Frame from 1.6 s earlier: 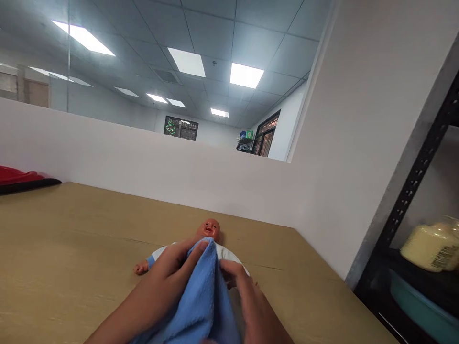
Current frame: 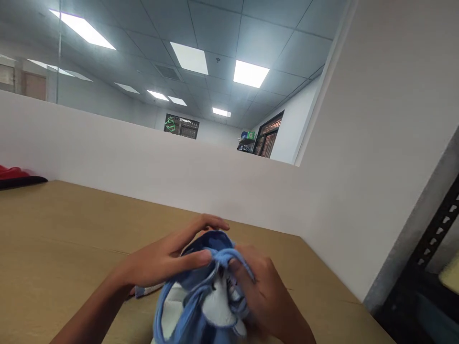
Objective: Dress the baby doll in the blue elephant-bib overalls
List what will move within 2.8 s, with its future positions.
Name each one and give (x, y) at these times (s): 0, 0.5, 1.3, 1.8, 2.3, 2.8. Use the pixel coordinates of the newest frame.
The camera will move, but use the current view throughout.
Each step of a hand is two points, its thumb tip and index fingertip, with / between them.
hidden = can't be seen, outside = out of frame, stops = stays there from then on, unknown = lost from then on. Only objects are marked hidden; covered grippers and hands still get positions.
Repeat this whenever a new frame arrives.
blue elephant-bib overalls: (206, 291) (210, 318) (207, 314) (215, 307) (216, 307) (213, 305)
left hand: (215, 252)/(226, 229) (228, 266)/(221, 263) (215, 284)/(222, 261) (203, 276)/(218, 269) (215, 256)/(225, 256) (212, 303)/(226, 284)
right hand: (228, 258)/(232, 279) (239, 286)/(212, 300) (237, 257)/(231, 264) (236, 289)/(217, 274) outside/(225, 313) (230, 288)/(242, 340)

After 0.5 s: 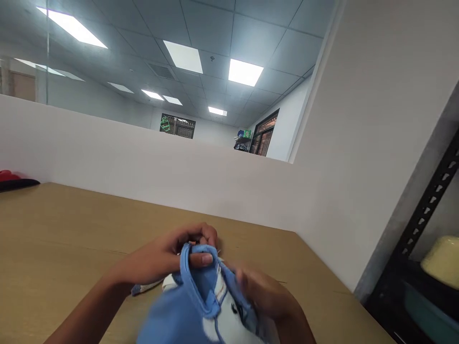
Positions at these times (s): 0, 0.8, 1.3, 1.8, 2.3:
blue elephant-bib overalls: (201, 306) (199, 304) (206, 297) (207, 296) (203, 293)
left hand: (218, 257)/(212, 256) (206, 276)/(215, 255) (193, 267)/(210, 262) (205, 249)/(218, 250) (200, 290)/(217, 275)
right hand: (228, 275)/(204, 291) (228, 250)/(224, 258) (226, 278)/(210, 267) (235, 341)/(215, 301) (218, 277)/(230, 324)

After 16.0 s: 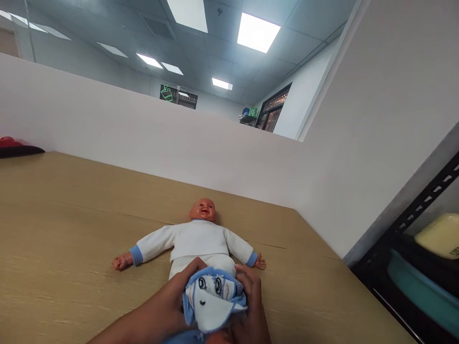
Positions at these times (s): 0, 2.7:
blue elephant-bib overalls: (212, 306) (209, 265)
left hand: (208, 336)/(212, 282) (188, 237)/(187, 233)
right hand: (223, 302)/(233, 273) (230, 236)/(227, 241)

